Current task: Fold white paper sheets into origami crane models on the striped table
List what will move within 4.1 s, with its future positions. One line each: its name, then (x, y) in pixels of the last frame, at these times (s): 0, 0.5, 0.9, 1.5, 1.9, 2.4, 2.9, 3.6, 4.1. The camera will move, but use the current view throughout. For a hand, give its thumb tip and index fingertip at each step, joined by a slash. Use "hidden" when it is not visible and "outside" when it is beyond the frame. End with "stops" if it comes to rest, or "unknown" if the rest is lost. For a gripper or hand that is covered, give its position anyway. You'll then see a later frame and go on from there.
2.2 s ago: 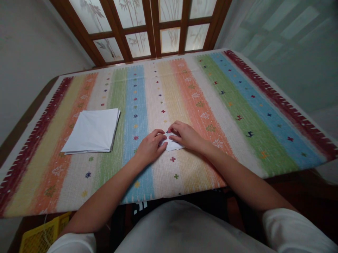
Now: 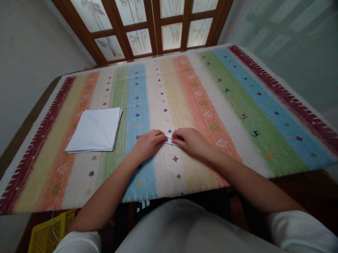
white origami paper crane: (170, 141) (172, 139) (173, 141) (175, 139) (180, 139) (175, 136) (168, 127) (166, 130) (166, 130)
left hand: (164, 141)/(166, 142) (165, 141)/(171, 138) (165, 142)/(170, 140) (171, 142)/(174, 142) (172, 145)/(172, 144) (167, 141)/(170, 141) (166, 132)/(164, 133) (167, 134)/(166, 133) (171, 136)/(167, 135)
right hand: (172, 141)/(173, 142) (175, 141)/(171, 137) (174, 141)/(172, 138) (174, 141)/(172, 139) (187, 113)/(186, 116) (185, 127)/(189, 133) (168, 136)/(172, 135) (167, 134)/(171, 133) (167, 135)/(170, 132)

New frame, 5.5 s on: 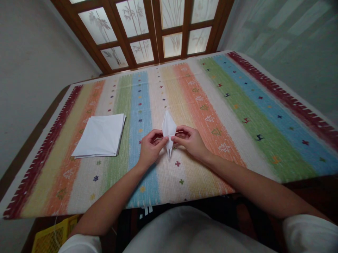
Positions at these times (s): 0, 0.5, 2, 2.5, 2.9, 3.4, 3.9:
white origami paper crane: (169, 131) (170, 135) (176, 144) stops
left hand: (169, 138)/(165, 136) (170, 141)/(166, 139) (171, 147)/(175, 146) (172, 152)/(174, 150) (168, 146)/(171, 144) (168, 146)/(172, 146) unknown
right hand: (170, 138)/(173, 134) (171, 139)/(176, 129) (181, 143)/(176, 147) (182, 146)/(173, 146) (176, 144)/(175, 146) (177, 144)/(177, 148) (181, 149)/(178, 150)

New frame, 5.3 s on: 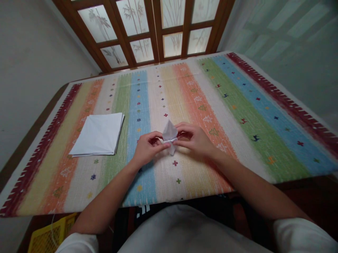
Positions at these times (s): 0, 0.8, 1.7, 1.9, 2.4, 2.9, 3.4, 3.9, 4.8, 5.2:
left hand: (170, 145)/(167, 142) (167, 143)/(166, 144) (168, 142)/(160, 132) (169, 142)/(162, 132) (167, 137)/(164, 139) (170, 138)/(166, 135) (167, 137)/(160, 130) (165, 135)/(164, 135) (164, 135)/(165, 136) (166, 136)/(164, 132)
right hand: (173, 143)/(172, 137) (169, 141)/(174, 144) (169, 142)/(170, 136) (169, 143)/(169, 135) (167, 138)/(171, 135) (166, 139)/(168, 135) (167, 138)/(171, 132) (169, 134)/(170, 136) (171, 134)/(171, 135) (171, 135)/(169, 133)

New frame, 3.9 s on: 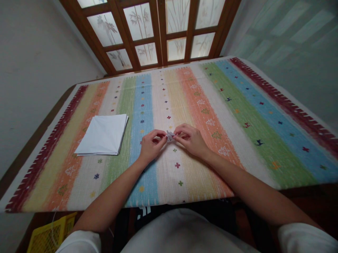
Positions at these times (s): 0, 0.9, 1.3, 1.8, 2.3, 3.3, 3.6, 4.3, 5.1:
left hand: (168, 137)/(167, 137) (167, 136)/(168, 138) (169, 138)/(167, 134) (169, 136)/(168, 136) (170, 136)/(167, 138) (164, 134)/(155, 132) (166, 134)/(159, 128) (170, 142)/(169, 135) (170, 140)/(167, 138)
right hand: (172, 136)/(173, 137) (174, 136)/(174, 137) (174, 137)/(172, 135) (172, 137)/(170, 133) (172, 137)/(171, 134) (175, 134)/(178, 132) (177, 130)/(175, 131) (171, 138)/(174, 132) (172, 136)/(179, 134)

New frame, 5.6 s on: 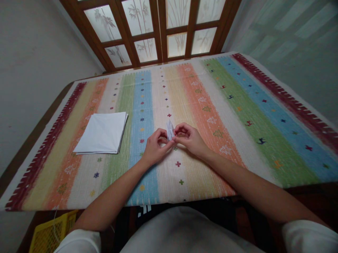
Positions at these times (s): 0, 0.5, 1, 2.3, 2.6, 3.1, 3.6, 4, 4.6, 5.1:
white origami paper crane: (171, 132) (169, 131) (171, 134) (174, 142) (172, 140) (172, 141) (171, 140) stops
left hand: (175, 141)/(169, 137) (171, 139)/(165, 133) (174, 141)/(169, 138) (172, 140)/(171, 140) (167, 138)/(163, 139) (169, 139)/(165, 137) (166, 138)/(162, 136) (170, 140)/(165, 139) (165, 139)/(164, 138) (164, 138)/(165, 138)
right hand: (171, 139)/(176, 133) (172, 139)/(174, 134) (173, 136)/(176, 137) (174, 140)/(174, 139) (175, 137)/(176, 136) (172, 137)/(176, 135) (174, 136)/(177, 134) (173, 139)/(176, 138) stops

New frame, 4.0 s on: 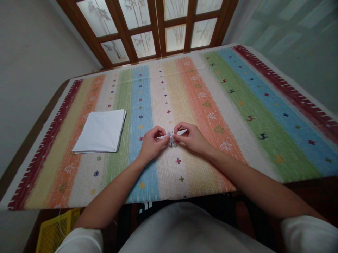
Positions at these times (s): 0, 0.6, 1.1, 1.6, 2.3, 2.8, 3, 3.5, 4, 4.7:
white origami paper crane: (171, 138) (169, 138) (169, 137) (169, 136) (170, 139) (172, 147) (172, 147) (172, 147) (172, 142) (178, 131)
left hand: (169, 137)/(165, 136) (165, 136)/(163, 135) (164, 136)/(164, 135) (161, 135)/(167, 136) (169, 141)/(169, 140) (171, 145)/(174, 145) (172, 145)/(173, 147) (171, 143)/(172, 146) (169, 140)/(171, 141) (170, 141)/(168, 129)
right hand: (173, 136)/(175, 135) (175, 136)/(174, 137) (175, 135)/(173, 136) (173, 136)/(172, 136) (173, 135)/(173, 138) (172, 141)/(168, 140) (172, 141)/(171, 140) (174, 145)/(172, 144) (173, 138)/(173, 137) (182, 125)/(184, 126)

